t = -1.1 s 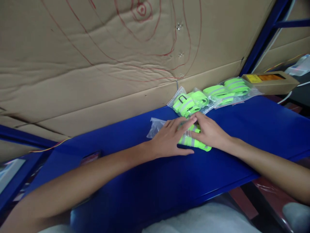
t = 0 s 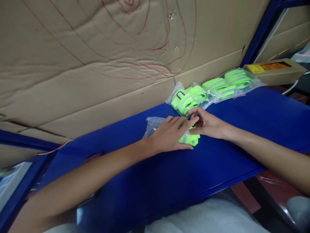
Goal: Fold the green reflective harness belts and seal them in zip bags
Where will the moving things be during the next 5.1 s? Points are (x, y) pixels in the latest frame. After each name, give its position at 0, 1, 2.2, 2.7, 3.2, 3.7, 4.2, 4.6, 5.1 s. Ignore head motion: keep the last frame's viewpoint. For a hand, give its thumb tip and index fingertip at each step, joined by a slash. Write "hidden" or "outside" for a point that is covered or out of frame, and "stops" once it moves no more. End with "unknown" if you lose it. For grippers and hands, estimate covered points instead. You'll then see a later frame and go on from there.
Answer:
green reflective harness belt: (188, 135) (184, 134) (170, 189) (154, 178) (164, 179) (168, 174) (173, 181) stops
clear zip bag: (165, 131) (173, 133) (168, 188) (153, 176) (162, 176) (165, 171) (171, 178) stops
left hand: (191, 148)/(196, 118) (191, 149)/(185, 122) (170, 157)/(169, 145) (135, 141)/(150, 138) (146, 149)/(157, 146) (150, 149)/(159, 143) (157, 154)/(166, 147) (156, 154)/(165, 147) (156, 150)/(165, 147)
right hand: (188, 132)/(188, 115) (188, 131)/(188, 118) (185, 167)/(166, 157) (169, 145)/(175, 147) (175, 143)/(188, 146) (174, 136)/(181, 136) (176, 140)/(182, 144) (175, 141)/(181, 144) (174, 143)/(181, 144)

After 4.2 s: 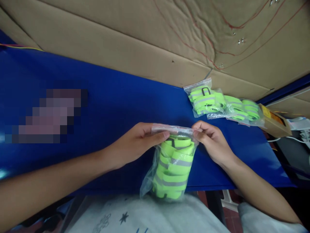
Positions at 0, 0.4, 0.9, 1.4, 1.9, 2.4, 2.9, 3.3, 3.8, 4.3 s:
green reflective harness belt: (173, 167) (173, 167) (172, 168) (172, 171) (170, 176) (169, 177) (169, 178) (168, 178) (170, 174) (172, 173)
clear zip bag: (171, 163) (171, 163) (171, 164) (171, 166) (169, 172) (168, 173) (167, 174) (167, 175) (169, 172) (170, 170)
left hand: (174, 134)/(180, 132) (175, 134)/(181, 132) (172, 129)/(178, 131) (174, 135)/(181, 135) (173, 135)/(173, 139) (176, 140)/(174, 139) (175, 139)/(175, 142) (174, 138)/(174, 141) (173, 136)/(177, 136) (171, 135)/(176, 131)
right hand: (191, 130)/(193, 137) (190, 131)/(192, 137) (188, 133)/(191, 137) (187, 135)/(190, 140) (183, 139)/(185, 142) (180, 141)/(181, 142) (179, 141)/(180, 143) (175, 141)/(179, 143) (180, 139)/(184, 142) (182, 138)/(185, 140)

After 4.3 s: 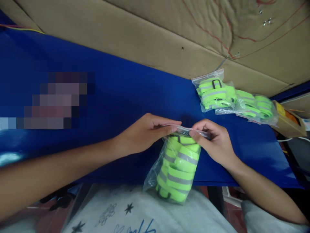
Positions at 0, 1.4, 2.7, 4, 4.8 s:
green reflective harness belt: (178, 168) (180, 145) (182, 133) (177, 129) (177, 131)
clear zip bag: (176, 164) (178, 142) (181, 129) (173, 126) (173, 129)
left hand: (179, 129)/(184, 125) (173, 104)/(177, 113) (189, 143)/(182, 114) (179, 120)/(172, 116) (180, 124)/(172, 121)
right hand: (190, 132)/(192, 135) (209, 112)/(202, 119) (211, 125)/(203, 110) outside/(306, 85) (257, 115)/(264, 113)

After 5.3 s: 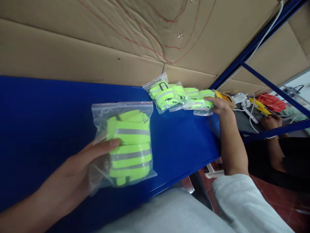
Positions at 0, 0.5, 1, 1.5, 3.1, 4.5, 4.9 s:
green reflective harness belt: (129, 148) (128, 146) (127, 144) (123, 144) (127, 158) (213, 93) (212, 94)
clear zip bag: (124, 145) (124, 143) (123, 141) (121, 142) (128, 149) (214, 92) (212, 93)
bagged green reflective belt: (207, 100) (218, 92) (214, 93) (208, 97) hidden (106, 135) (112, 131)
right hand: (203, 98)/(204, 97) (214, 87)/(217, 85) (213, 90)/(215, 85) (204, 96)/(206, 91) (130, 136)/(128, 114) (220, 87)/(220, 87) (218, 88)/(218, 88)

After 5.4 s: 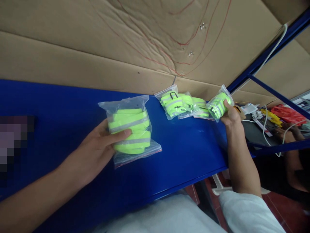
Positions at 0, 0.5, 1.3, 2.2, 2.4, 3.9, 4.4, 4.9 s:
green reflective harness belt: (219, 105) (223, 104) (223, 105) (218, 104) (215, 104) (100, 94) (23, 89) outside
clear zip bag: (220, 104) (223, 102) (222, 104) (217, 102) (214, 103) (100, 94) (22, 92) outside
bagged green reflective belt: (130, 131) (134, 136) (133, 137) (133, 133) (131, 135) (117, 116) (63, 104) outside
left hand: (135, 132)/(132, 115) (129, 124)/(135, 122) (135, 130)/(136, 127) (138, 135)/(136, 120) (137, 137)/(136, 122) (93, 122)/(88, 114) (129, 167)/(139, 164) outside
right hand: (224, 100)/(225, 99) (235, 96)/(226, 95) (226, 100)/(225, 99) (222, 98)/(217, 96) (220, 100)/(217, 98) (107, 88)/(112, 89) unknown

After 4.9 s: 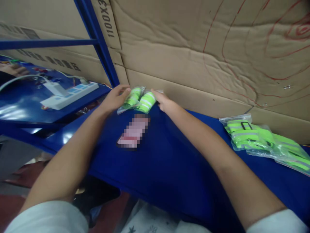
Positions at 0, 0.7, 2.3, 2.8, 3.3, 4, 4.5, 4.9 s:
green reflective harness belt: (133, 97) (141, 97) (143, 105) stops
clear zip bag: (132, 99) (141, 97) (142, 105) stops
bagged green belt with black buckle: (242, 133) (236, 131) (230, 171) (220, 161) (222, 163) (220, 160) (219, 159) (216, 165)
left hand: (133, 89)/(132, 88) (147, 97)/(145, 89) (236, 211)/(226, 200) (217, 179)/(215, 183) (213, 175)/(215, 184) (205, 172)/(201, 176) (208, 168)/(213, 169) (209, 174)/(213, 173)
right hand: (149, 89)/(149, 92) (235, 133)/(242, 121) (242, 210)/(235, 207) (221, 186)/(220, 187) (215, 188)/(217, 183) (239, 167)/(242, 171) (226, 173)/(230, 174) (231, 190)/(229, 177)

